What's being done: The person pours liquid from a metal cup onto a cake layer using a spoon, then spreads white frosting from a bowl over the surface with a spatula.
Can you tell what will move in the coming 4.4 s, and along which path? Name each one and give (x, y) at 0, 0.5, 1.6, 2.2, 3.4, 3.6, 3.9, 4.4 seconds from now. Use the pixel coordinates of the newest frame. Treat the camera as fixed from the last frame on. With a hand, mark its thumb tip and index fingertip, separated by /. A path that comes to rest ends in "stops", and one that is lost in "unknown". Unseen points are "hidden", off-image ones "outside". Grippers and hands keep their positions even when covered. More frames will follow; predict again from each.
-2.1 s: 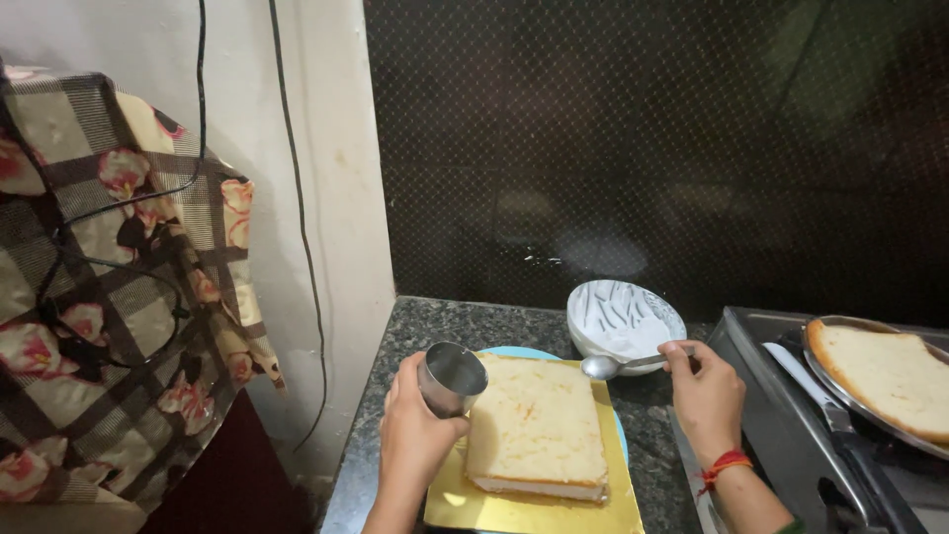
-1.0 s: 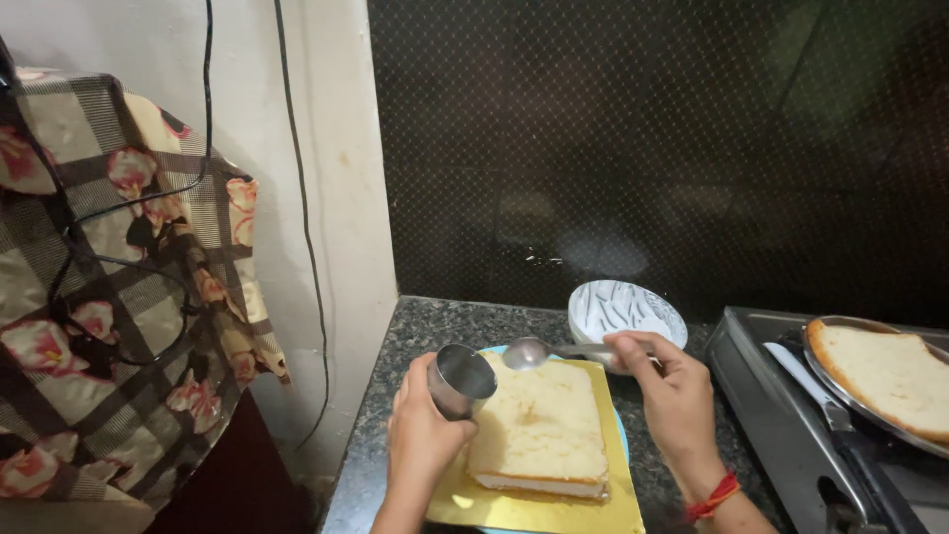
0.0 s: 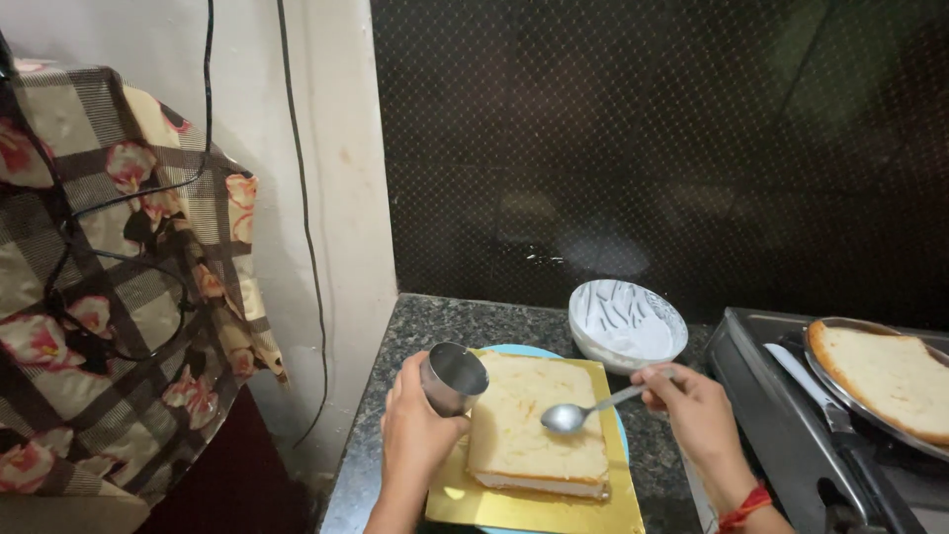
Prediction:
small steel cup: (452, 380) (451, 381) (490, 383) (453, 378) stops
metal spoon: (599, 405) (584, 400) (533, 370) (581, 367) (582, 411) (584, 415) (596, 414) (605, 380)
left hand: (464, 424)/(427, 350) (463, 426)/(423, 352) (494, 429)/(466, 354) (465, 423)/(429, 349) stops
right hand: (650, 372)/(635, 379) (628, 370)/(617, 377) (579, 338)/(564, 349) (625, 343)/(616, 348) (616, 371)/(608, 382) (618, 374)/(611, 386) (629, 374)/(621, 384) (643, 355)/(636, 355)

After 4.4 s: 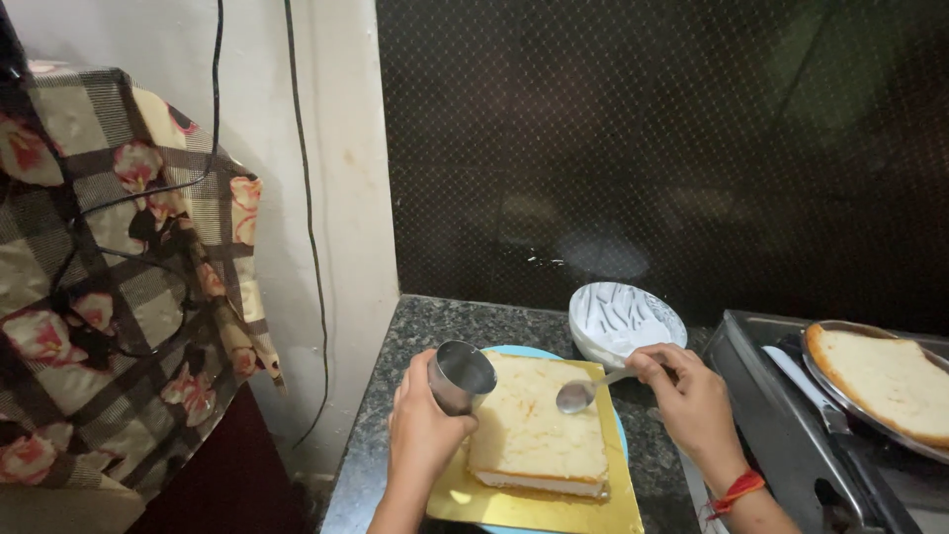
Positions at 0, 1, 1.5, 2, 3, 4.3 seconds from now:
small steel cup: (461, 377) (546, 305) (567, 277) (547, 300) (544, 319) (544, 319)
metal spoon: (605, 381) (579, 288) (597, 266) (587, 277) (568, 297) (568, 297)
left hand: (471, 423)/(435, 347) (565, 347)/(525, 279) (576, 316)/(543, 248) (523, 283)/(525, 287) (491, 320)/(500, 300) (449, 379)/(450, 364)
right hand: (643, 357)/(636, 357) (569, 300)/(574, 273) (547, 290)/(580, 252) (531, 318)/(555, 286) (616, 362)/(597, 335) (639, 396)/(618, 385)

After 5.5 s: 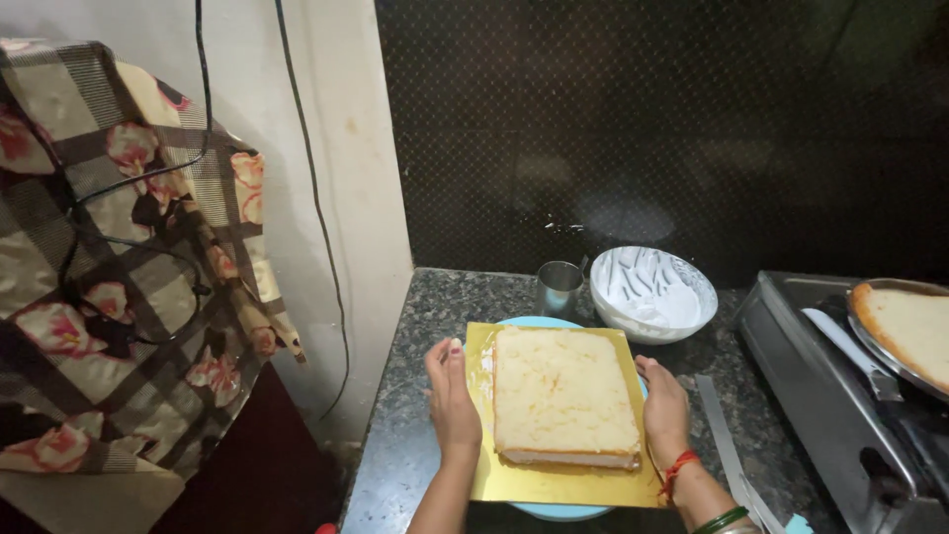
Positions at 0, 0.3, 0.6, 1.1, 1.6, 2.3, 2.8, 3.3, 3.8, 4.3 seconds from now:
square layer cake on gold board: (564, 399) (568, 399) (590, 404) (604, 409) (602, 410) (598, 401) stops
black-handled icing spatula: (885, 387) (885, 387) (885, 387) (885, 387) (885, 387) (820, 378) (697, 288) (682, 307) (692, 337) (661, 343)
left hand: (451, 351)/(448, 341) (448, 343)/(448, 341) (470, 349)/(473, 344) (506, 355)/(498, 352) (508, 339)/(508, 333) (575, 322)/(565, 318) (603, 275)/(602, 291) (596, 271)/(602, 286) (584, 266)/(579, 301) (588, 260)/(584, 292)
right hand: (654, 363)/(637, 359) (654, 360)/(639, 359) (675, 368)/(660, 368) (686, 377)/(677, 374) (759, 353)/(758, 344) (845, 396)/(850, 361) (714, 293)/(704, 288) (693, 298)/(684, 276) (690, 332)/(673, 319) (666, 337)/(660, 312)

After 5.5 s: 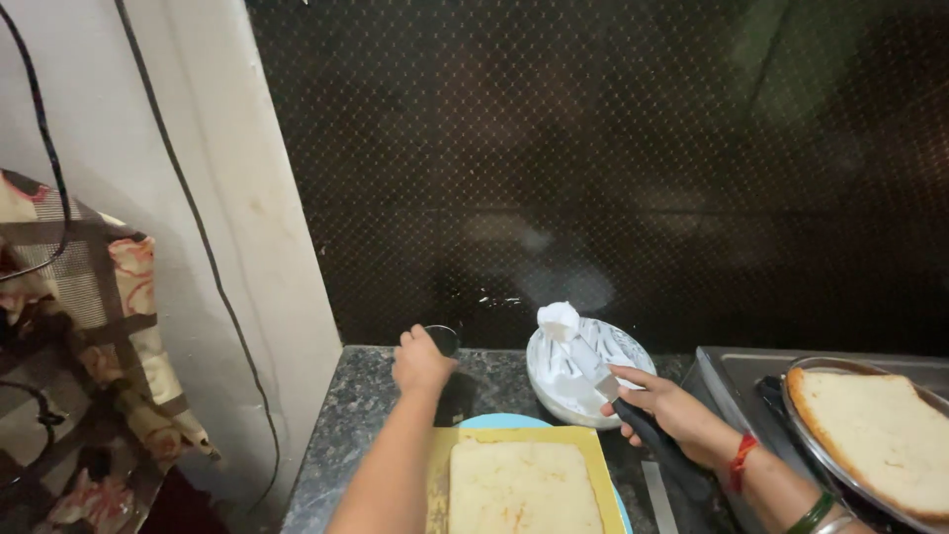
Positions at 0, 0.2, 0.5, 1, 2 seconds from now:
black-handled icing spatula: (609, 389) (610, 394) (591, 454) (599, 504) (603, 502)
left hand: (454, 365)/(420, 335) (460, 368)/(403, 328) (424, 419)/(383, 408) (423, 463)/(407, 477) (427, 458)/(409, 473)
right hand: (620, 386)/(611, 373) (632, 402)/(612, 389) (629, 469)/(584, 443) (639, 512)/(577, 490) (646, 514)/(573, 492)

